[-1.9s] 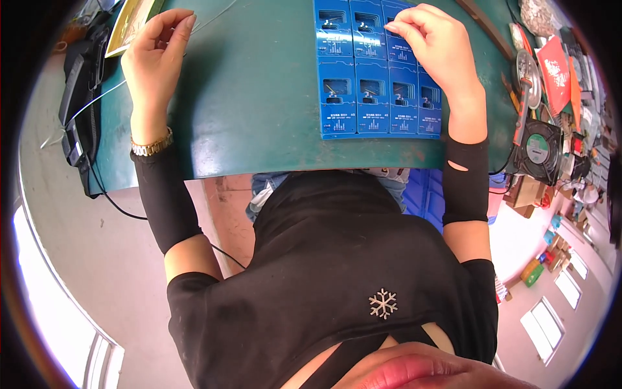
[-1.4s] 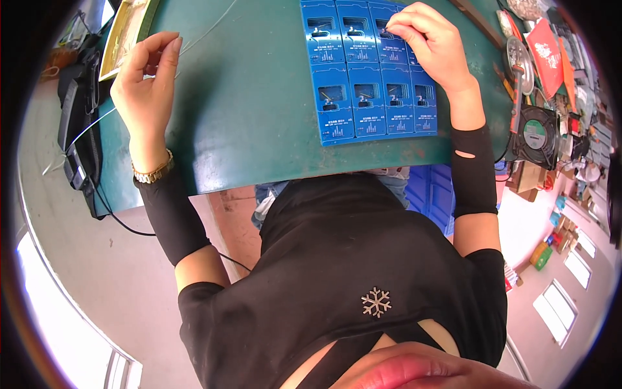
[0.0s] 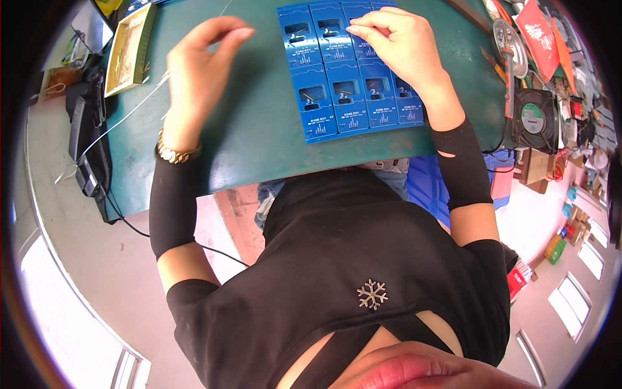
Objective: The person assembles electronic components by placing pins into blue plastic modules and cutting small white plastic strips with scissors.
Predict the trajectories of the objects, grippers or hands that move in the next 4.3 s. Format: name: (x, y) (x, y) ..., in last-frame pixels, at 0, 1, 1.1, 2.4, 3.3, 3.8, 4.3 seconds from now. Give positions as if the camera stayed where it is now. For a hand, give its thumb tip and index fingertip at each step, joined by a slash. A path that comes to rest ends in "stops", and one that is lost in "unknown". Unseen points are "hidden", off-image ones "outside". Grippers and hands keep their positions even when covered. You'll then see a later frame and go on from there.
left hand: (246, 33)/(241, 29) (285, 32)/(279, 29) (285, 31)/(279, 28) (325, 5)/(324, 5) (278, 30)/(269, 34) (279, 26)/(274, 29) (288, 30)/(276, 33)
right hand: (358, 26)/(361, 23) (373, 26)/(362, 22) (373, 26)/(362, 21) (345, 31)/(341, 22) (366, 25)/(368, 23) (367, 28)/(368, 26) (360, 26)/(361, 22)

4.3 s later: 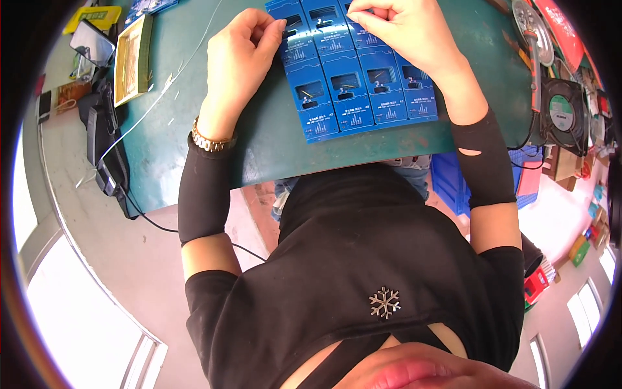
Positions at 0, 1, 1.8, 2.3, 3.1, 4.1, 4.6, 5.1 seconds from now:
left hand: (284, 23)/(272, 28) (293, 27)/(283, 25) (300, 51)/(288, 20) (178, 66)/(175, 70) (184, 50)/(183, 38) (311, 11)/outside (308, 13)/outside (314, 15)/(308, 5)
right hand: (359, 11)/(360, 7) (360, 10)/(358, 7) (379, 21)/(360, 12) (474, 50)/(470, 38) (445, 62)/(453, 66) (435, 9)/outside (371, 11)/(385, 9) (353, 3)/outside

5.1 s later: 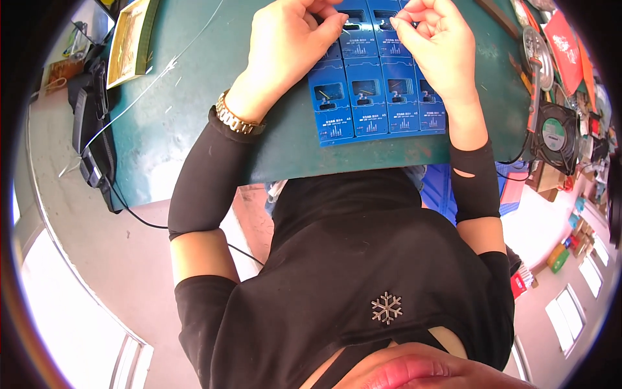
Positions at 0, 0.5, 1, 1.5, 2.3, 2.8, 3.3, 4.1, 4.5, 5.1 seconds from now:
left hand: (338, 16)/(334, 4) (338, 20)/outside (328, 22)/outside (328, 23)/outside (337, 24)/(343, 13) (345, 49)/(346, 15) (348, 49)/(340, 5) (339, 45)/(339, 17) (349, 54)/(353, 18) (344, 58)/(352, 19)
right hand: (382, 11)/(397, 1) (389, 15)/(399, 4) (407, 14)/(414, 11) (412, 13)/(417, 11) (425, 3)/outside (457, 6)/outside (463, 22)/(454, 13) (399, 11)/(400, 7) (396, 16)/(396, 12) (396, 17)/(394, 8)

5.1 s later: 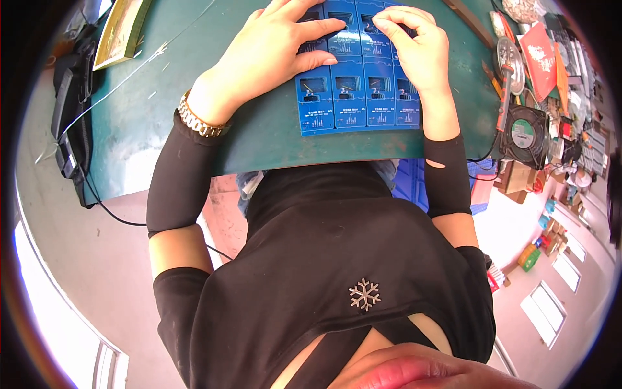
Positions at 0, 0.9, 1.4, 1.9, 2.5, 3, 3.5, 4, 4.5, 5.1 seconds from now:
left hand: (331, 55)/(342, 20) outside (161, 40)/(155, 41) (148, 54)/(143, 55) (200, 22)/(206, 15) (198, 24)/(201, 15) (192, 24)/(197, 17) (230, 25)/(244, 14) (230, 29)/(235, 6) (359, 25)/outside
right hand: (382, 23)/(381, 14) (378, 29)/(378, 22) (377, 20)/(379, 17) (353, 34)/(356, 32) (348, 32)/(352, 33) (346, 26)/(349, 31) (348, 29)/(359, 25) (394, 35)/(405, 27) (448, 86)/(452, 82) (456, 85)/(461, 87)

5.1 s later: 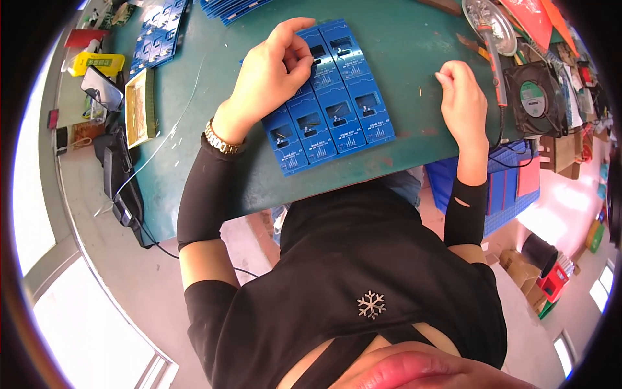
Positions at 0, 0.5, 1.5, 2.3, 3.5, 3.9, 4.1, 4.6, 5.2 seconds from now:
shallow gold rectangular tray: (140, 107) (140, 107) (140, 107) (140, 107) (140, 107) (140, 107) (142, 99) (160, 60) (467, 48)
left hand: (307, 61)/(311, 26) (327, 51)/(336, 14) (338, 54)/(346, 37) (338, 75)/(347, 46) (279, 92)/(274, 57) (140, 113)/(129, 114) (159, 104)/(127, 111) (188, 88)/(104, 84) (422, 76)/outside
right hand: (438, 73)/(444, 73) (453, 69)/(449, 60) (383, 110)/(377, 91) (378, 109)/(377, 105) (378, 105)/(368, 80) (377, 108)/(378, 103) (376, 109)/(379, 105) (384, 83)/(386, 82) (503, 58)/(512, 40)

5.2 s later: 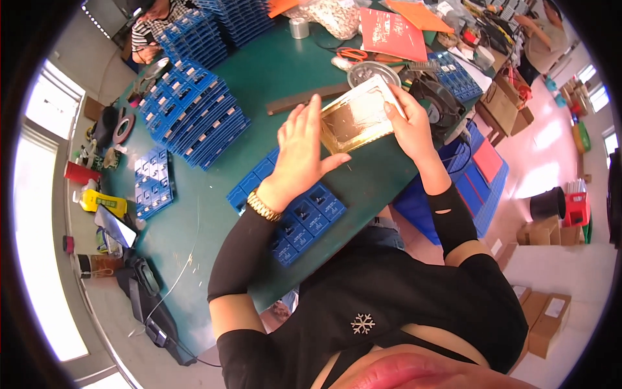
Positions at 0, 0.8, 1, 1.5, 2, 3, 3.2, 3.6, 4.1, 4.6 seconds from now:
shallow gold rectangular tray: (360, 117) (341, 127) (335, 136) (336, 133) (357, 102) (168, 270) stops
left hand: (342, 157)/(314, 97) (281, 190)/(273, 173) (279, 189)/(274, 173) (279, 187)/(274, 173) (275, 192)/(263, 167) (169, 301)/(178, 296) (166, 295)/(175, 295) (187, 306)/(173, 309) (191, 306)/(178, 315) (189, 313)/(173, 319)
right hand: (384, 104)/(385, 84) (380, 123)/(367, 103) (373, 127)/(348, 117) (375, 132)/(353, 120) (393, 111)/(404, 88) (319, 205)/(316, 199) (322, 193)/(320, 186) (322, 185)/(317, 196) (350, 192)/(358, 189) (389, 157)/(385, 188)

